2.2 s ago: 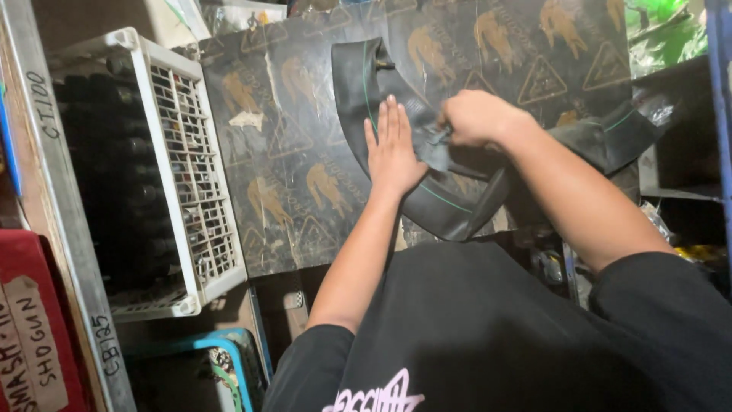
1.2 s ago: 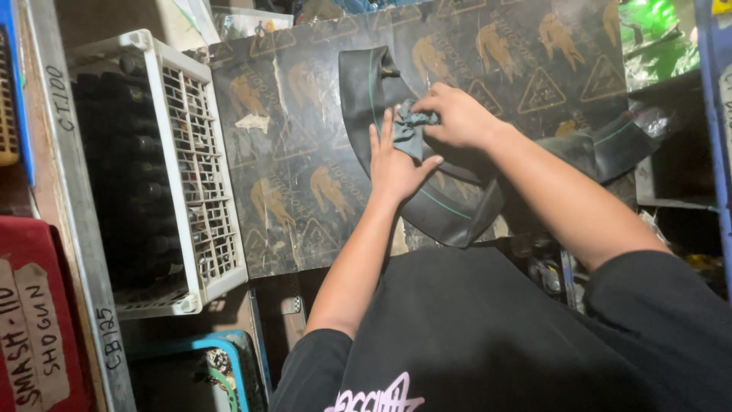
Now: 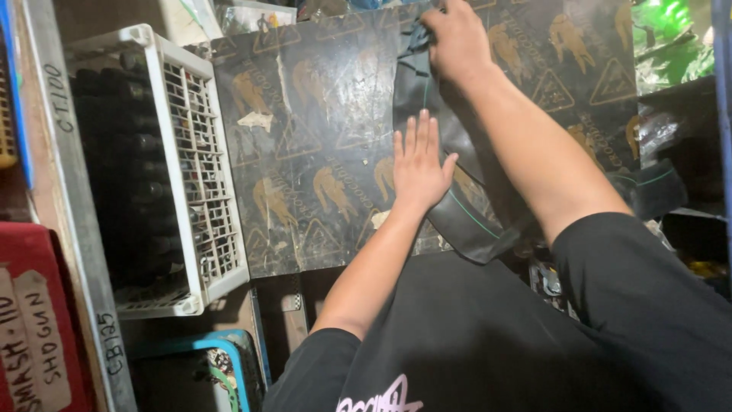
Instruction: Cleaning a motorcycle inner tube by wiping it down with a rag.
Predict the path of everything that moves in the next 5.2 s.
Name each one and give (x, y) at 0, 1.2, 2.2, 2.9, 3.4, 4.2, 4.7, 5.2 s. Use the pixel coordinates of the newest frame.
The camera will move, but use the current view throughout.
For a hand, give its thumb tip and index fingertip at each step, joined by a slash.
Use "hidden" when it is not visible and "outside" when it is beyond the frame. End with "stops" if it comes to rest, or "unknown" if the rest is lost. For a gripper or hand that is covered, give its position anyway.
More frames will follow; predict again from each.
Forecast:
black rubber inner tube with green stripe: (463, 206) (466, 214) (473, 212) (460, 158) (476, 137) (554, 144) (542, 167) (512, 165)
grey-blue rag: (419, 46) (422, 120) (445, 130) (486, 79) (526, 89) (609, 167) (673, 110) (640, 104)
left hand: (455, 157)/(429, 120) (455, 155)/(431, 141) (396, 109)/(393, 86) (439, 120)/(448, 107) (467, 121)/(471, 110) (583, 129)/(602, 88) (564, 128)/(551, 27) (539, 136)/(543, 62)
right hand: (436, 43)/(424, 21) (437, 126)/(453, 118) (444, 160)/(454, 137) (491, 30)/(497, 30) (539, 37)/(526, 40) (705, 133)/(624, 56) (663, 87)/(633, 76) (609, 81)/(596, 83)

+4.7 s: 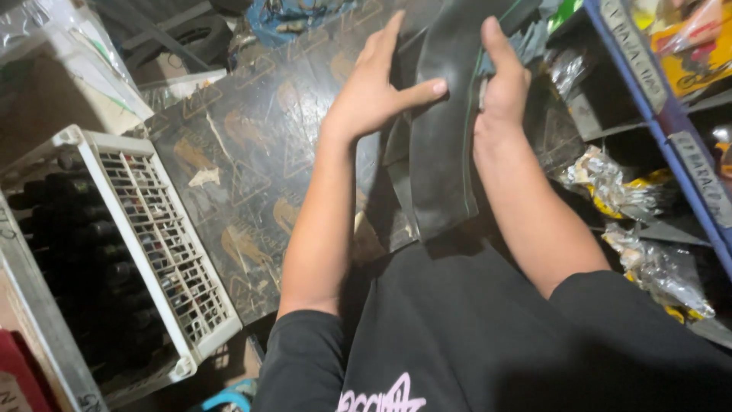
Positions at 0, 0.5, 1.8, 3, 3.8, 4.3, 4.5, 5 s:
black rubber inner tube with green stripe: (440, 132) (423, 140) (385, 141) (380, 173) (378, 174) stops
grey-blue rag: (517, 48) (504, 53) (477, 72) (372, 94) (384, 88) (367, 111) (397, 91) (380, 114)
left hand: (441, 93)/(397, 16) (430, 107)/(410, 46) (396, 124)/(385, 96) (379, 136)/(365, 117) (381, 143)/(367, 116) (366, 137)/(358, 127) (379, 144)/(365, 117) (369, 140)/(368, 116)
right hand: (497, 33)/(479, 32) (468, 43)/(467, 48) (457, 72)/(467, 66) (386, 118)/(391, 109) (406, 95)/(408, 90) (414, 141)/(376, 114) (405, 107)/(397, 85) (384, 137)/(379, 106)

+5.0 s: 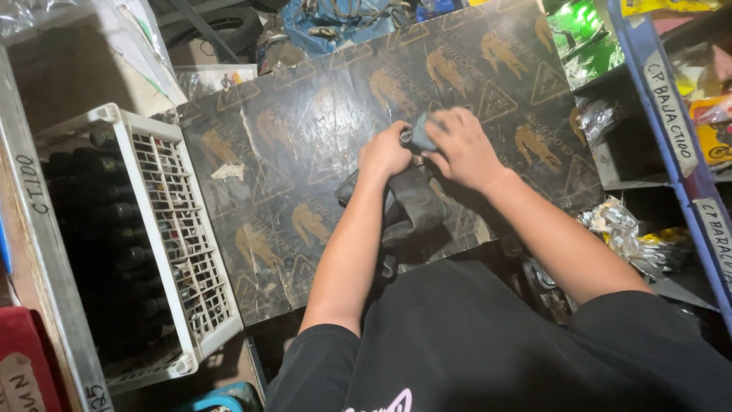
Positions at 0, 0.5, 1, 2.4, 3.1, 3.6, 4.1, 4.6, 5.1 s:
grey-blue rag: (424, 132) (449, 116) (446, 113) (447, 111) (470, 104) (467, 103) (414, 138) (453, 118) (449, 119)
right hand: (424, 154)/(425, 123) (448, 121)/(455, 122) (444, 121)/(446, 122) (452, 118)/(455, 112) (468, 117)/(474, 108) (464, 114)/(469, 103) (413, 147)/(416, 132) (447, 130)/(449, 115) (450, 130)/(451, 117)

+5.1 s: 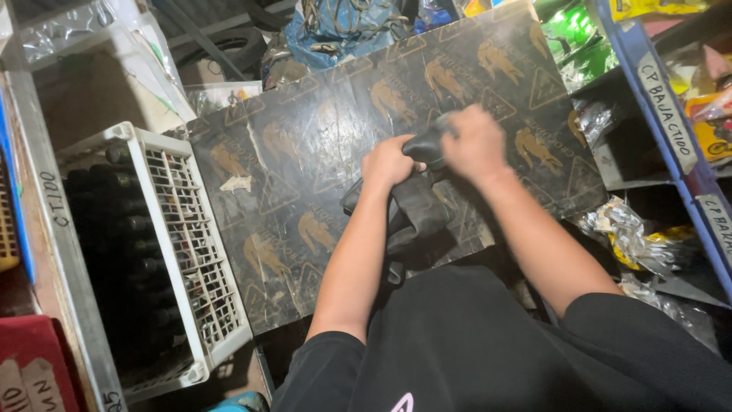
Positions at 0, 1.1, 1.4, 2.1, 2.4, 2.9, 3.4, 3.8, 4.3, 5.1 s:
grey-blue rag: (447, 126) (417, 149) (430, 139) (427, 140) (456, 120) (418, 150) (459, 121) (441, 126) (430, 142) (452, 122)
right hand: (448, 137)/(449, 123) (421, 158)/(425, 149) (432, 150)/(437, 139) (428, 152)/(432, 136) (458, 134)/(461, 119) (423, 163)/(424, 147) (458, 130)/(464, 118) (444, 137)/(447, 128) (444, 144)/(446, 133) (450, 133)/(453, 118)

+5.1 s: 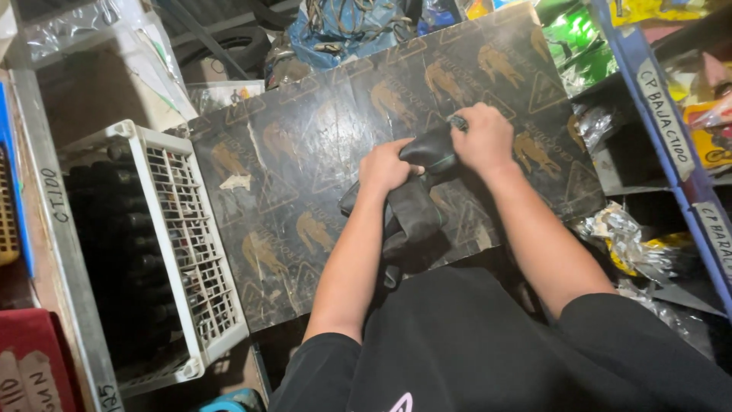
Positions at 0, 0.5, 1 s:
black rubber inner tube with green stripe: (412, 195) (408, 199) (404, 166)
grey-blue rag: (459, 122) (413, 152) (482, 96)
left hand: (416, 171)/(416, 145) (405, 163)/(413, 141) (409, 153)/(408, 119)
right hand: (456, 133)/(459, 119) (417, 163)/(412, 152) (476, 100)/(475, 84)

